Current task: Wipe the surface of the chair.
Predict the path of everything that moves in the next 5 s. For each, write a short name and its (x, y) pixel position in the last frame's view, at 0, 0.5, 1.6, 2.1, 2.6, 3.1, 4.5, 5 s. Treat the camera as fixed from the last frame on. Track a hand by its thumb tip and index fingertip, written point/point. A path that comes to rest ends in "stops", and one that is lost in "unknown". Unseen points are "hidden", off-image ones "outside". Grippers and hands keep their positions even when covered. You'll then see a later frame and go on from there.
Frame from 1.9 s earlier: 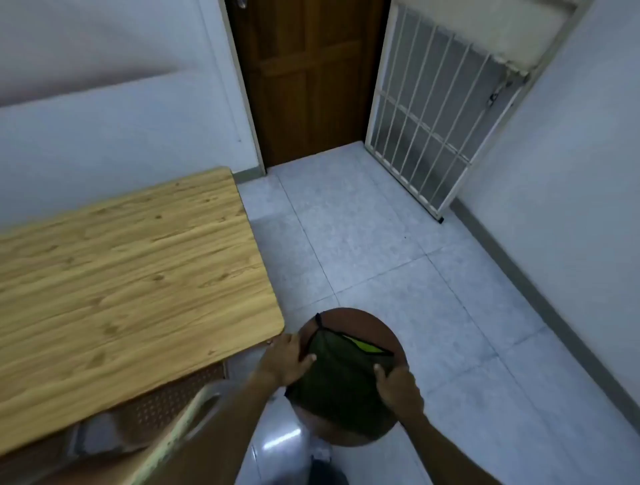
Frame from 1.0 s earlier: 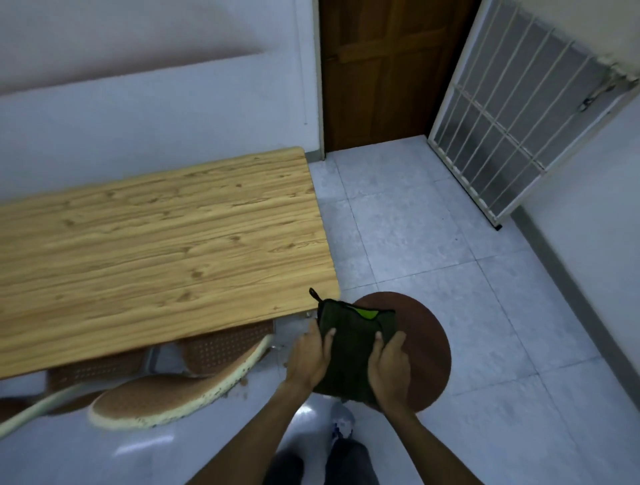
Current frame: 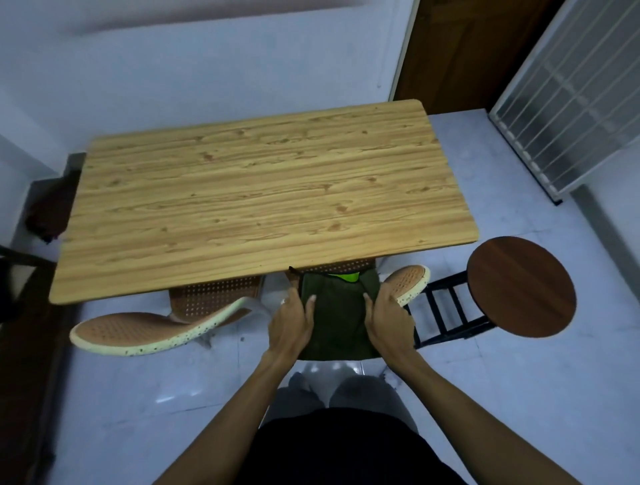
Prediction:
dark green cloth: (338, 316) (337, 309) (343, 311) (309, 308) (297, 304) (351, 305) (401, 282) (404, 260)
left hand: (311, 294)/(302, 300) (304, 300)/(300, 295) (266, 271)/(264, 254) (268, 273)/(265, 254) (269, 272)/(265, 254) (270, 273)/(263, 254) (340, 297)/(324, 298) (337, 296)/(318, 288)
right hand: (367, 294)/(379, 295) (334, 346)/(314, 318) (355, 332)/(330, 304) (282, 317)/(281, 294) (278, 309)/(277, 293) (340, 326)/(333, 305) (400, 293)/(393, 288) (413, 258)/(407, 261)

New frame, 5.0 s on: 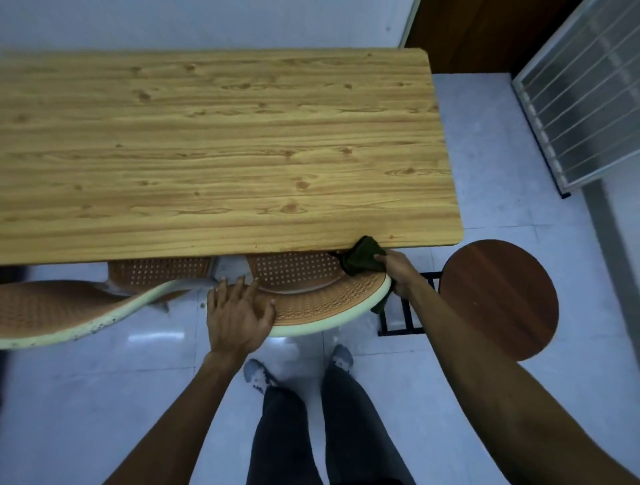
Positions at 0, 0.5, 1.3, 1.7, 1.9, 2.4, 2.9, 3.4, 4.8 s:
dark green cloth: (366, 260) (336, 309) (347, 286) (267, 306) (292, 292) (310, 311) (307, 291) (271, 325) outside
left hand: (269, 302)/(253, 286) (267, 304)/(251, 287) (267, 304)/(250, 283) (245, 302)/(231, 286) (255, 296)/(239, 290) (257, 294)/(248, 278) (269, 301)/(248, 279) (190, 366)/(176, 304) outside
right hand: (377, 260)/(370, 260) (325, 335)/(320, 321) (351, 284)/(349, 283) (264, 301)/(260, 302) (290, 291)/(287, 286) (294, 312)/(295, 316) (303, 290)/(306, 288) (259, 343)/(265, 329) outside

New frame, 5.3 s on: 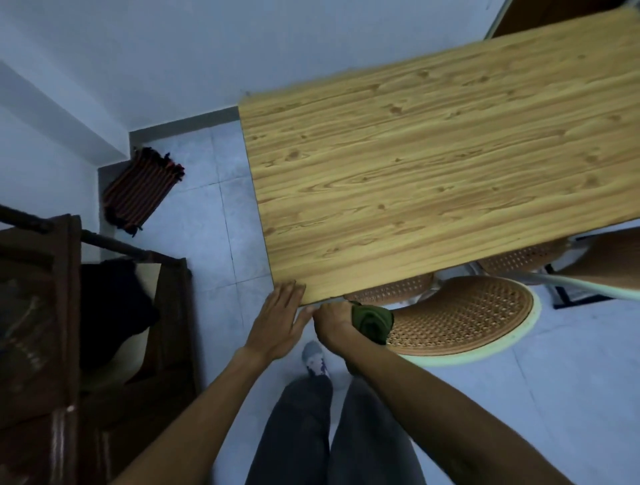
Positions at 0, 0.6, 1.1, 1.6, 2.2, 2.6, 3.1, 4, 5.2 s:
dark green cloth: (367, 324) (424, 357) (358, 319) (432, 361) (368, 329) (381, 348) (501, 323) (495, 333) (394, 316)
left hand: (310, 306)/(302, 284) (314, 315)/(303, 290) (314, 300)/(306, 289) (311, 308)/(303, 290) (313, 307)/(304, 291) (309, 308)/(304, 292) (456, 367)/(430, 329) (446, 368)/(428, 336) (459, 364)/(396, 327)
right hand: (328, 324)/(328, 318) (406, 382)/(388, 369) (331, 325)/(332, 316) (430, 402)/(414, 394) (337, 349)/(334, 338) (376, 374)/(354, 359) (502, 334)/(486, 321) (485, 352)/(481, 327) (402, 316)/(389, 308)

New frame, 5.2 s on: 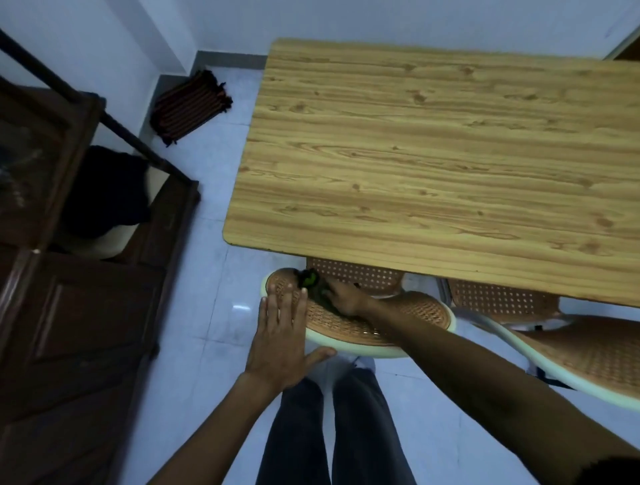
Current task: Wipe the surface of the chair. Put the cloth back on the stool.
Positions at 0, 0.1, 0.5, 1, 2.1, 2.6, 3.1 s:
dark green cloth: (320, 290) (353, 296) (362, 325) (368, 312) (556, 413) outside outside
left hand: (335, 346)/(302, 293) (334, 346)/(302, 296) (335, 342)/(302, 297) (335, 342)/(299, 302) (565, 405)/(554, 387) outside outside
right hand: (325, 293)/(320, 282) (352, 296)/(351, 290) (342, 318)/(336, 314) (362, 309)/(357, 305) (577, 454)/(596, 420) outside outside

